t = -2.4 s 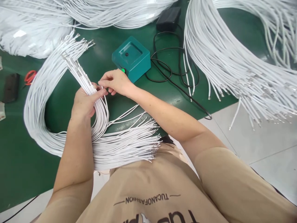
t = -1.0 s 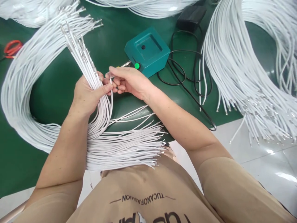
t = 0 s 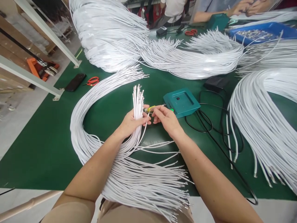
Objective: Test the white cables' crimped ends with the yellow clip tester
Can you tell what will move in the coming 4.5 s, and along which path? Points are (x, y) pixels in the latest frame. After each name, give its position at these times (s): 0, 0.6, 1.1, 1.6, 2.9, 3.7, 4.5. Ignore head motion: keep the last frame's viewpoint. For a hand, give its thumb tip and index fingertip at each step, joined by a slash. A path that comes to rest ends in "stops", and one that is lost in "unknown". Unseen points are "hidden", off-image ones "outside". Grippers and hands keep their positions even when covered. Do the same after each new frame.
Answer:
left hand: (149, 119)/(148, 107) (148, 117)/(148, 109) (146, 114)/(144, 107) (147, 115)/(143, 109) (144, 117)/(141, 109) (148, 119)/(142, 113) (146, 117)/(146, 108)
right hand: (153, 110)/(151, 113) (153, 112)/(150, 111) (160, 107)/(155, 108) (158, 107)/(155, 108) (146, 114)/(146, 116) (147, 105)/(147, 114) (147, 111)/(146, 115)

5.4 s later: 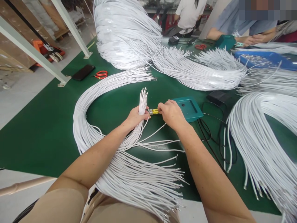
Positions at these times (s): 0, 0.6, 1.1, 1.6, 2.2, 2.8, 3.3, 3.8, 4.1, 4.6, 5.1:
left hand: (150, 116)/(148, 109) (150, 117)/(149, 110) (150, 115)/(147, 106) (153, 118)/(151, 112) (154, 116)/(148, 112) (155, 117)/(149, 113) (154, 116)/(154, 107) (153, 115)/(150, 108) (151, 114)/(149, 108) (152, 116)/(149, 110) (150, 114)/(147, 106)
right hand: (163, 110)/(160, 111) (172, 105)/(174, 96) (147, 123)/(145, 124) (156, 110)/(155, 112) (156, 111)/(160, 115) (159, 106)/(160, 116) (156, 110)/(154, 114) (163, 110)/(160, 109) (164, 111)/(160, 111) (170, 105)/(171, 97) (151, 119)/(149, 118)

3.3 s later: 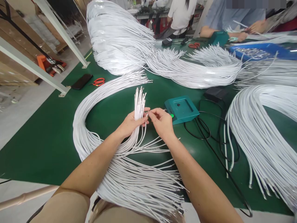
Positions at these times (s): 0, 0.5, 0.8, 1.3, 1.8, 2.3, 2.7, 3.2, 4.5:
left hand: (148, 118)/(149, 109) (148, 117)/(146, 111) (147, 117)/(145, 111) (148, 118)/(146, 112) (145, 116)/(142, 109) (145, 116)/(145, 109) (143, 112)/(141, 109) (151, 121)/(145, 116) (150, 120)/(148, 109)
right hand: (150, 112)/(149, 116) (158, 111)/(155, 111) (160, 112)/(156, 113) (164, 106)/(165, 98) (145, 122)/(144, 121) (145, 129)/(144, 134) (146, 132)/(145, 135) (149, 113)/(151, 114) (151, 112)/(150, 115)

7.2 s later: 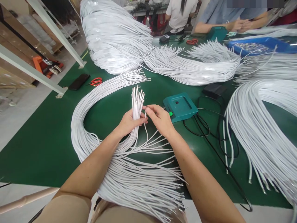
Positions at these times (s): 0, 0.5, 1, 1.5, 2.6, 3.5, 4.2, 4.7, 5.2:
left hand: (147, 119)/(145, 109) (146, 118)/(145, 110) (146, 118)/(143, 110) (147, 119)/(144, 111) (144, 117)/(143, 111) (148, 120)/(142, 117) (149, 121)/(144, 118) (149, 120)/(149, 112) (146, 118)/(144, 111)
right hand: (147, 110)/(146, 110) (152, 110)/(150, 112) (156, 111)/(154, 111) (158, 107)/(157, 102) (141, 140)/(144, 144) (148, 113)/(147, 116) (151, 111)/(150, 119) (151, 115)/(149, 119) (156, 110)/(154, 109)

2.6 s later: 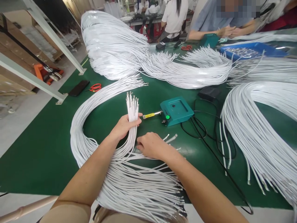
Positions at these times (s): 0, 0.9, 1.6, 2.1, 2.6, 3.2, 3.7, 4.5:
left hand: (142, 121)/(141, 115) (146, 123)/(140, 120) (147, 125)/(142, 122) (146, 123)/(147, 115) (144, 122)/(142, 115) (143, 122)/(142, 115) (143, 121)/(140, 114) (144, 124)/(143, 116)
right hand: (139, 144)/(142, 147) (145, 117)/(144, 120) (148, 114)/(147, 122) (148, 118)/(146, 122) (153, 114)/(152, 113) (155, 113)/(152, 115) (161, 107)/(163, 98) (145, 124)/(145, 129)

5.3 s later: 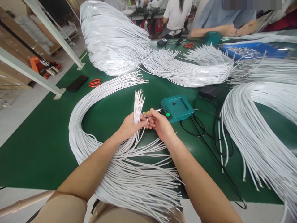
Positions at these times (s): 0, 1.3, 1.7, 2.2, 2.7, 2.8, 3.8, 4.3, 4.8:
left hand: (148, 123)/(143, 119) (145, 118)/(143, 112) (144, 116)/(141, 111) (145, 118)/(142, 113) (140, 116)/(138, 108) (140, 116)/(138, 108) (149, 122)/(144, 118) (147, 120)/(141, 116) (148, 121)/(143, 118)
right hand: (150, 109)/(147, 117) (154, 110)/(152, 109) (156, 111)/(153, 113) (158, 106)/(157, 101) (138, 126)/(138, 127) (134, 132)/(136, 134) (147, 112)/(148, 115) (149, 113)/(149, 118) (151, 108)/(149, 117)

